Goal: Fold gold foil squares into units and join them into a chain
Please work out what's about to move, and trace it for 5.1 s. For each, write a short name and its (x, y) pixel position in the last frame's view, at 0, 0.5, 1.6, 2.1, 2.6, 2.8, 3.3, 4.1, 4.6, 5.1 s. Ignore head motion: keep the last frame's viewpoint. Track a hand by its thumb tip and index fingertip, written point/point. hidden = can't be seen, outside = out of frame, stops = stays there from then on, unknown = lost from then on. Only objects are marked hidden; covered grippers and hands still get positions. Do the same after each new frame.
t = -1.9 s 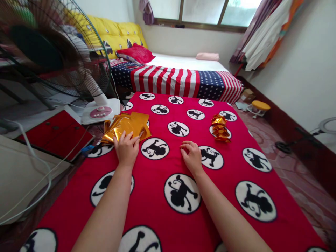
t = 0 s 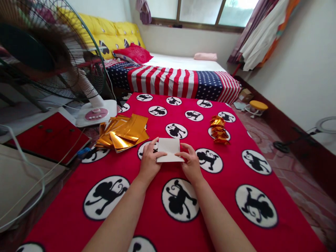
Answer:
left hand: (162, 157)/(167, 155) (163, 150)/(161, 153) (161, 149)/(161, 148) (160, 149)/(161, 149) (159, 148)/(161, 149) (159, 148)/(160, 149) (160, 150)/(160, 151) (162, 152)/(161, 151) (165, 161)/(161, 152) (160, 160)/(160, 151)
right hand: (181, 159)/(175, 156) (176, 150)/(179, 155) (177, 148)/(178, 155) (177, 149)/(178, 155) (177, 148)/(178, 156) (178, 148)/(178, 155) (176, 151)/(177, 155) (175, 153)/(175, 152) (168, 160)/(174, 152) (171, 161)/(174, 152)

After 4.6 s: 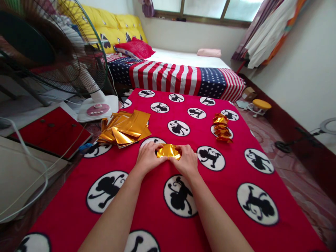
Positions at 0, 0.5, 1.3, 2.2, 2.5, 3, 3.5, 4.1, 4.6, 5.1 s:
left hand: (167, 157)/(163, 149) (162, 157)/(162, 148) (164, 157)/(163, 148) (162, 149)/(159, 141) (160, 149)/(160, 150) (162, 150)/(161, 147) (164, 152)/(164, 149) (164, 152)/(164, 149) (165, 151)/(165, 147) (194, 153)/(191, 138)
right hand: (170, 157)/(176, 149) (173, 157)/(176, 149) (175, 159)/(176, 149) (178, 150)/(179, 146) (180, 147)/(179, 149) (180, 147)/(179, 148) (175, 145)/(179, 133) (172, 148)/(178, 135) (179, 161)/(171, 150) unknown

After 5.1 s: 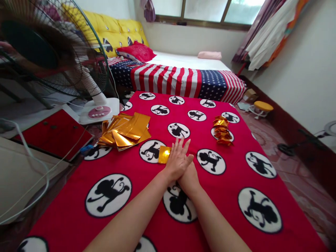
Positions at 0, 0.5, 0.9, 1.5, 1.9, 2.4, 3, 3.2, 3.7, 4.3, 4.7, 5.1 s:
gold foil square with white back: (167, 155) (167, 152) (169, 155) (171, 154) (170, 155) (172, 153) stops
left hand: (194, 156)/(191, 141) (185, 161)/(180, 142) (164, 156)/(166, 145) (163, 156)/(165, 147) (161, 155)/(163, 144) (155, 162)/(166, 161) (163, 164)/(166, 165) (165, 162)/(166, 162) (164, 158)/(160, 162) (161, 157)/(159, 162) stops

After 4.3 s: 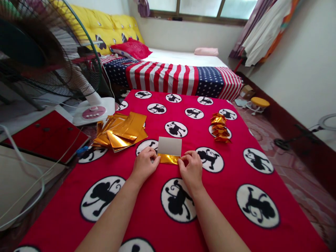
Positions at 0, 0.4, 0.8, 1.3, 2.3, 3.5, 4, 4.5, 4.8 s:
left hand: (158, 157)/(156, 161) (158, 157)/(155, 162) (158, 157)/(155, 162) (157, 156)/(156, 159) (165, 160)/(160, 156) (164, 161)/(160, 156) (157, 159)/(160, 156) (160, 161)/(161, 155) (158, 156)/(159, 153)
right hand: (182, 159)/(181, 162) (183, 158)/(182, 162) (182, 158)/(182, 162) (182, 158)/(182, 161) (172, 159)/(179, 157) (174, 161)/(179, 158) (182, 163)/(179, 158) (183, 166)/(179, 158) (180, 163)/(177, 157)

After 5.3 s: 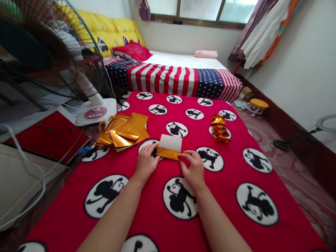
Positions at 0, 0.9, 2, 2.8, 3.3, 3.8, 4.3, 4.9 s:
gold foil square with white back: (170, 148) (173, 167) (170, 165) stops
left hand: (158, 155)/(160, 145) (165, 156)/(158, 143) (167, 161)/(168, 155) (167, 158)/(166, 159) (167, 158)/(165, 154) (167, 158)/(165, 155) (166, 158)/(164, 152) (163, 156)/(162, 154)
right hand: (183, 161)/(180, 156) (182, 154)/(184, 144) (175, 162)/(174, 156) (177, 159)/(179, 158) (179, 157)/(183, 154) stops

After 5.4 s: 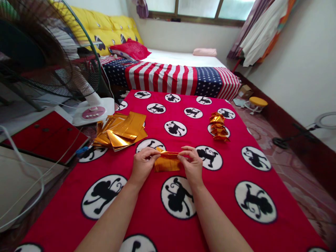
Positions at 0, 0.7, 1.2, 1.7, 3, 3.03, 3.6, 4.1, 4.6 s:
left hand: (160, 154)/(160, 154) (160, 155)/(159, 152) (160, 154)/(159, 154) (160, 156)/(159, 158) (160, 157)/(162, 157) (160, 157)/(162, 157) (165, 159)/(162, 158) (160, 158)/(162, 157) (159, 157)/(162, 157)

